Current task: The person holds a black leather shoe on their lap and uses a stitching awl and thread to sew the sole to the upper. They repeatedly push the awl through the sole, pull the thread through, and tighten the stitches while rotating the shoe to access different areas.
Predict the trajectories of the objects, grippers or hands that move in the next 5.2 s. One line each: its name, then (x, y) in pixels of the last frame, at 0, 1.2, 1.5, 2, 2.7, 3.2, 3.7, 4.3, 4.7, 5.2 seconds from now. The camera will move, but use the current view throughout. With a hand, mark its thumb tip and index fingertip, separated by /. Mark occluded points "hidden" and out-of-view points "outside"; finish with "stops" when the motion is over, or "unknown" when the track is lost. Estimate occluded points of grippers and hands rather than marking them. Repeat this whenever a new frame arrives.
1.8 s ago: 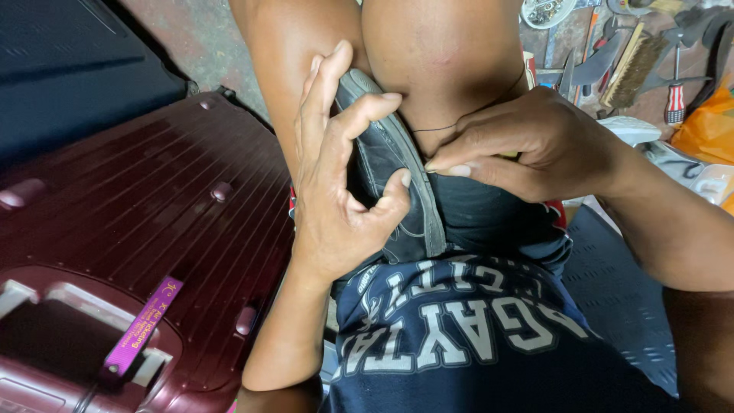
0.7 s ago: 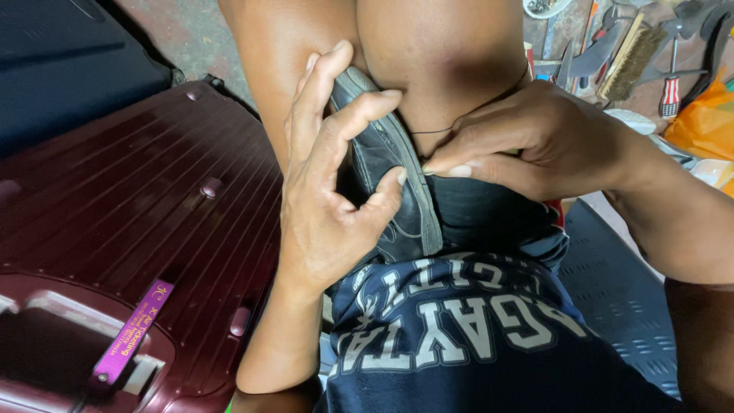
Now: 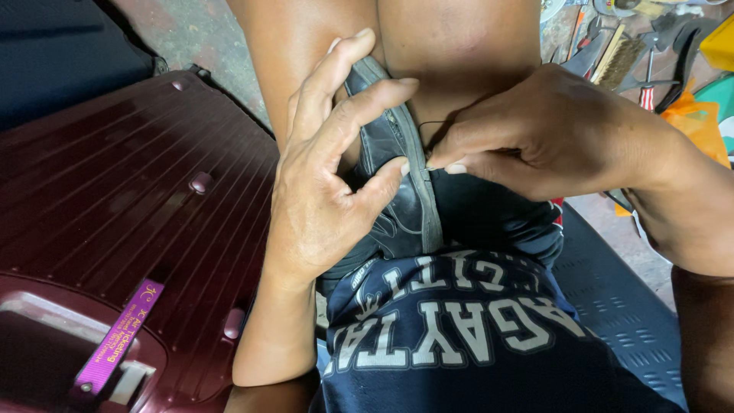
black leather shoe: (392, 161) (463, 206) (470, 196) (486, 172) (465, 168) (447, 174) (421, 188) (425, 177) (434, 173) (423, 163)
stitching awl with yellowish handle: (468, 159) (528, 189) (538, 181) (554, 165) (531, 162) (526, 166) (506, 184) (514, 173) (523, 170) (501, 160)
left hand: (403, 169)/(406, 100) (448, 200)/(451, 143) (462, 193)/(455, 136) (479, 175)/(474, 122) (457, 164)/(458, 112) (375, 220)/(391, 236) (400, 247)/(412, 192) (434, 265)/(442, 214) (453, 257)/(456, 204) (456, 234)/(458, 210)
right hand: (460, 171)/(439, 166) (528, 191)/(492, 187) (532, 187)/(500, 181) (553, 175)/(520, 165) (517, 172)/(496, 167) (523, 175)/(497, 167) (506, 190)/(481, 183) (524, 176)/(489, 169) (539, 175)/(496, 162) (517, 162)/(494, 156)

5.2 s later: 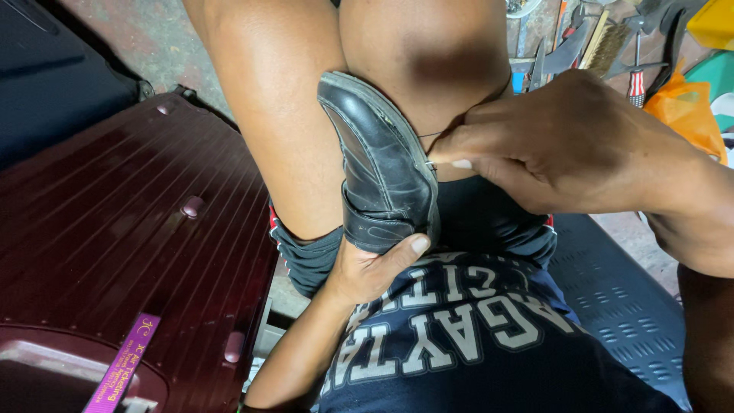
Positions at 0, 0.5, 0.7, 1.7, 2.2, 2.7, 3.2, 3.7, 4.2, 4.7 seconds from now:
black leather shoe: (384, 168) (396, 184) (419, 183) (444, 203) (424, 215) (420, 205) (419, 203) (413, 206) (408, 206) (406, 201)
stitching awl with yellowish handle: (459, 161) (491, 178) (531, 184) (559, 217) (544, 235) (535, 234) (529, 231) (516, 234) (515, 238) (516, 232)
black thread: (437, 133) (455, 126) (476, 136) (486, 143) (491, 147) (483, 152) (475, 157) (467, 159) (461, 160) (456, 159)
left hand: (424, 240)/(425, 215) (395, 286)/(413, 239) (401, 262)/(392, 260) (281, 401)/(298, 403) (421, 271)/(423, 285) (421, 266)/(442, 254) (425, 272)/(441, 264) (418, 268)/(432, 258) (413, 269)/(425, 254) (410, 265)/(422, 250)
right hand: (474, 162)/(452, 157) (467, 189)/(461, 184) (514, 194)/(502, 189) (533, 224)/(529, 217) (522, 239)/(500, 237) (522, 240)/(499, 233) (534, 236)/(506, 234) (535, 246)/(495, 238) (528, 251)/(492, 242) (527, 245)/(493, 233)

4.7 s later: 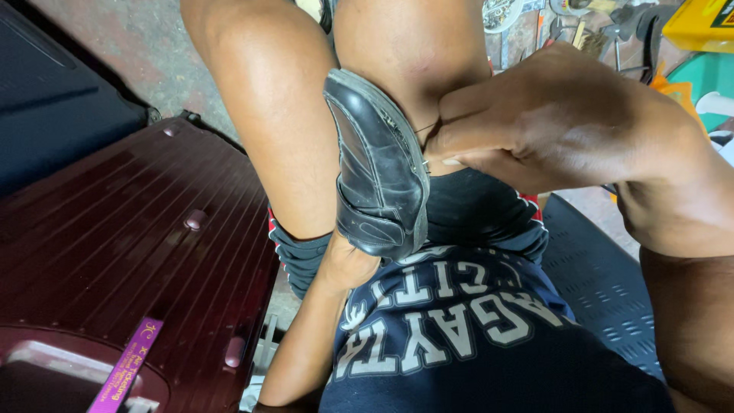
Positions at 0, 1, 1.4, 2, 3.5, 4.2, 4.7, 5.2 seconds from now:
black leather shoe: (378, 166) (368, 171) (365, 171) (381, 163) (397, 165) (366, 170) (363, 166) (379, 173)
stitching awl with yellowish handle: (459, 156) (442, 135) (449, 135) (503, 115) (501, 125) (508, 186) (574, 40) (535, 81)
black thread: (427, 126) (415, 119) (425, 117) (438, 128) (439, 116) (456, 183) (427, 140) (446, 151)
left hand: (385, 228)/(395, 211) (379, 224)/(385, 209) (371, 223)/(379, 215) (327, 224)/(297, 208) (391, 162)/(386, 157) (394, 196)/(383, 137) (440, 203)/(373, 96) (439, 201)/(375, 100)
right hand: (471, 169)/(436, 158) (424, 167)/(467, 132) (421, 158)/(475, 125) (469, 130)/(520, 106) (435, 159)/(436, 136) (466, 218)/(476, 212) (549, 73)/(551, 57) unknown

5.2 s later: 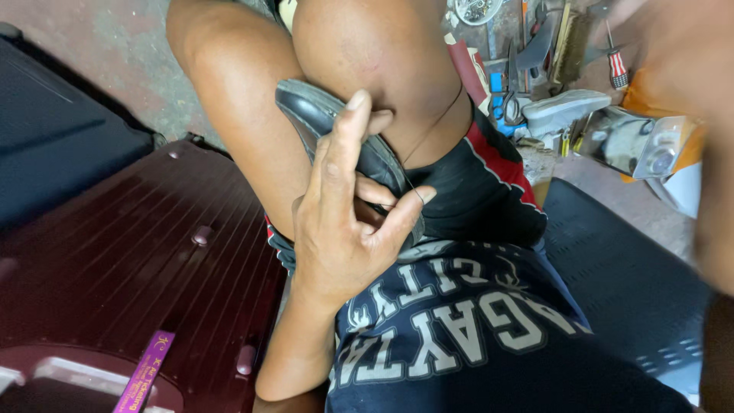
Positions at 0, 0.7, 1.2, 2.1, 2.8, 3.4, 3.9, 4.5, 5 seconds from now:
black leather shoe: (365, 168) (360, 165) (348, 156) (351, 159) (360, 152) (331, 152) (343, 151) (375, 161) (362, 195)
stitching awl with yellowish handle: (516, 67) (461, 133) (434, 116) (432, 123) (410, 125) (390, 127) (437, 69) (436, 105) (409, 142)
black thread: (424, 140) (418, 127) (421, 111) (449, 56) (448, 65) (425, 63) (455, 79) stops
left hand: (428, 191)/(353, 97) (361, 242)/(308, 199) (299, 268)/(298, 301) (342, 227)/(335, 260) (325, 241)/(328, 270) (345, 225)/(337, 243) (303, 237)/(306, 238) (333, 109)/(291, 54) (341, 148)/(306, 123)

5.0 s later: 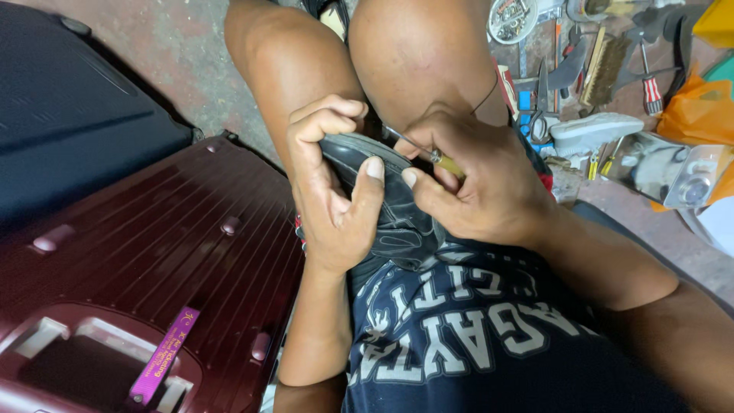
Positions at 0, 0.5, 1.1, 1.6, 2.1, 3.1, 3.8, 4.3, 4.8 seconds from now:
black leather shoe: (390, 201) (388, 206) (396, 203) (393, 200) (378, 209) (378, 218) (369, 219) (371, 211) (373, 207)
stitching awl with yellowish handle: (436, 157) (427, 158) (426, 159) (424, 159) (419, 173) (420, 172) (409, 193) (398, 197) (392, 185)
left hand: (374, 157)/(347, 133) (389, 174)/(360, 127) (391, 170)/(377, 136) (388, 161)/(377, 143) (371, 169)/(355, 155) (353, 187)/(339, 170) (349, 217)/(339, 191) (344, 208)/(336, 191) (345, 205)/(343, 186)
right hand: (406, 174)/(411, 150) (407, 163)/(404, 144) (406, 164)/(403, 145) (401, 162)/(401, 151) (384, 185)/(385, 159) (392, 182)/(379, 167) (399, 198)/(376, 188) (399, 196)/(368, 191) (403, 189)/(373, 182)

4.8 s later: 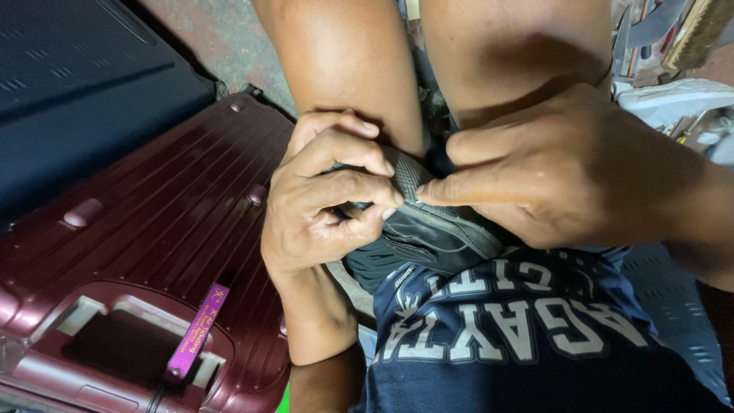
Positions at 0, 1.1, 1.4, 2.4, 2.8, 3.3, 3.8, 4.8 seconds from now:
black leather shoe: (427, 218) (425, 237) (419, 238) (462, 177) (456, 158) (452, 157) (449, 161) (466, 164)
stitching awl with yellowish handle: (453, 197) (462, 187) (469, 185) (560, 152) (559, 130) (550, 124) (558, 114) (539, 149)
left hand: (394, 212)/(394, 193) (393, 216)/(395, 202) (388, 221)/(397, 197) (387, 225)/(450, 176) (373, 199)/(441, 150) (370, 197)/(447, 150) (367, 197)/(450, 144) (480, 150)/(414, 60)
right hand: (466, 202)/(431, 193) (442, 213)/(429, 208) (456, 205)/(431, 199) (542, 160)/(519, 148) (554, 131)/(525, 127) (555, 136)/(513, 124) (539, 142)/(516, 140) (498, 178)/(545, 145)

